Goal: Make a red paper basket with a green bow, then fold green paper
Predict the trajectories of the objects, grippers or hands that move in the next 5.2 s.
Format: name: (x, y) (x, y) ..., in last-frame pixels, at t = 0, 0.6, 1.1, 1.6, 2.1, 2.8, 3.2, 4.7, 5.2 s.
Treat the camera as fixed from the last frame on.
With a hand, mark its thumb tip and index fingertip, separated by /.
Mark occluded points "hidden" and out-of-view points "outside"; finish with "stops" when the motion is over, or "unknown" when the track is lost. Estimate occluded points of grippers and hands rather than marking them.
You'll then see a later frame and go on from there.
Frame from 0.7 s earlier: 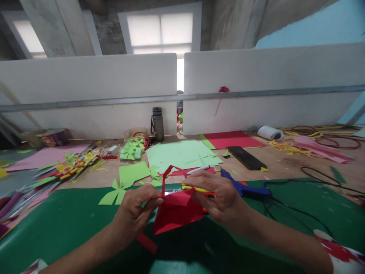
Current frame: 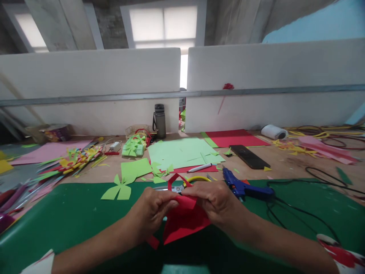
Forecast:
left hand: (179, 200)/(183, 211) (175, 205)/(180, 217) (181, 200)/(177, 222) (181, 205)/(186, 213) (184, 200)/(179, 221) (182, 201)/(184, 215) (176, 204)/(182, 198) (173, 203)/(176, 216) (171, 202)/(175, 215)
right hand: (193, 198)/(175, 201) (195, 195)/(184, 203) (191, 195)/(182, 204) (194, 195)/(185, 203) (193, 195)/(187, 200) (188, 200)/(185, 207) (191, 193)/(189, 203) (191, 201)/(190, 211) (190, 203)/(190, 213)

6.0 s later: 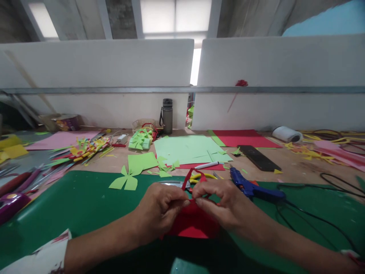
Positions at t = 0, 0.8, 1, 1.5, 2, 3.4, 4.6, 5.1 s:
red paper basket with handle: (192, 217) (191, 212) (193, 215) (191, 212) (191, 213) (190, 210) stops
left hand: (184, 200)/(185, 215) (182, 198)/(188, 209) (183, 201)/(186, 212) (184, 202)/(189, 213) (183, 202)/(193, 212) (180, 198)/(183, 203) (176, 195)/(180, 205) (178, 196)/(187, 204)

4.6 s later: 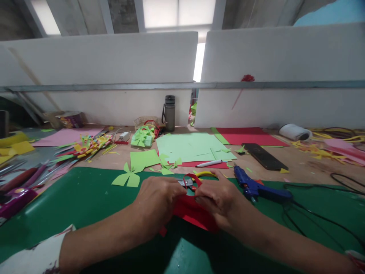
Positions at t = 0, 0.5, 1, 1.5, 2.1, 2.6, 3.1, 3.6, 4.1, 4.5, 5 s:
red paper basket with handle: (191, 209) (191, 209) (190, 207) (189, 205) (189, 210) (183, 209) (181, 195) (185, 186) (181, 186) (180, 189) (182, 190)
left hand: (178, 193)/(183, 204) (181, 195)/(190, 202) (173, 194)/(178, 205) (174, 189)/(183, 187) (175, 196)/(184, 207) (171, 191)/(175, 201) (169, 175)/(171, 172) (173, 189)/(176, 178) (176, 182)/(177, 181) (175, 181)/(177, 183) (179, 185)/(179, 183)
right hand: (200, 196)/(204, 211) (200, 198)/(206, 211) (199, 197)/(204, 213) (198, 194)/(198, 205) (198, 195)/(191, 204) (205, 194)/(195, 201) (202, 182)/(200, 189) (202, 177)/(203, 181) (194, 191)/(189, 169) (193, 195)/(188, 174) (196, 182)/(194, 183)

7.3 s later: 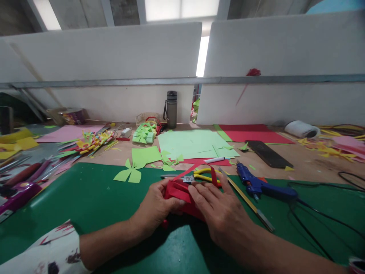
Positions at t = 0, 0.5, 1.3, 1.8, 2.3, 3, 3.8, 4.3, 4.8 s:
red paper basket with handle: (185, 197) (183, 198) (183, 185) (187, 185) (188, 185) (187, 178) (187, 191) (187, 182) (184, 180)
left hand: (189, 202)/(185, 184) (184, 188)/(188, 188) (171, 178)/(175, 172) (177, 184)/(179, 177) (181, 185)/(178, 170) (189, 170)/(185, 170) (194, 182)/(196, 176) (196, 171)/(197, 172) (190, 170)/(185, 167)
right hand: (201, 201)/(187, 189) (196, 206)/(185, 193) (225, 175)/(219, 166) (202, 180)/(196, 181) (200, 184)/(197, 184) (194, 187)/(196, 183) (191, 212)/(183, 180) (195, 199)/(193, 168) (198, 202)/(190, 195)

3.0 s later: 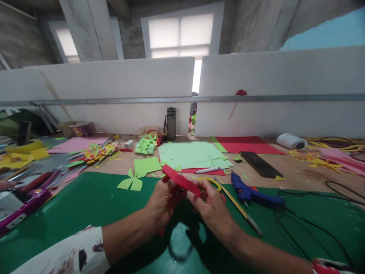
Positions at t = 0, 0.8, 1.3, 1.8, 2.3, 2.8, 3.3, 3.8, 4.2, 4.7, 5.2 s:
red paper basket with handle: (181, 183) (182, 195) (182, 188) (179, 186) (180, 188) (182, 190) (183, 183) (186, 192) (180, 181) (186, 184) (181, 176)
left hand: (183, 176)/(180, 176) (187, 187)/(190, 182) (190, 178)/(191, 179) (184, 177)/(181, 175) unknown
right hand: (188, 191)/(189, 188) (185, 214)/(178, 185) (189, 202)/(186, 174) (190, 204)/(184, 197) (190, 205)/(185, 201) (190, 206)/(190, 208) (185, 212)/(182, 183) (198, 181)/(187, 181) (196, 186)/(195, 173) (201, 172)/(198, 178) (208, 172)/(209, 176)

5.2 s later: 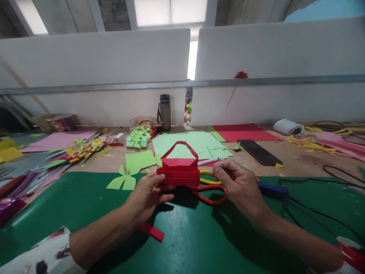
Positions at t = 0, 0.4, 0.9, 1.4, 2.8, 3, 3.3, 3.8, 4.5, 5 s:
red paper basket with handle: (179, 171) (180, 171) (188, 174) (185, 175) (183, 194) (181, 195) (181, 193) (182, 194) (181, 196) (185, 200)
left hand: (166, 177)/(168, 173) (170, 181)/(169, 175) (164, 173)/(161, 176) (166, 177)/(165, 180) (159, 202)/(163, 208) (159, 202)/(161, 206) (158, 202)/(158, 207) (161, 204)/(160, 211) (165, 204)/(171, 203) (167, 208)/(172, 213)
right hand: (211, 167)/(211, 171) (199, 185)/(192, 182) (201, 175)/(212, 189) (202, 178)/(210, 194) (203, 203)/(208, 217) (204, 206)/(211, 221) (200, 205)/(207, 217) (202, 203)/(209, 217) (200, 209)/(207, 221) (205, 218)/(202, 220)

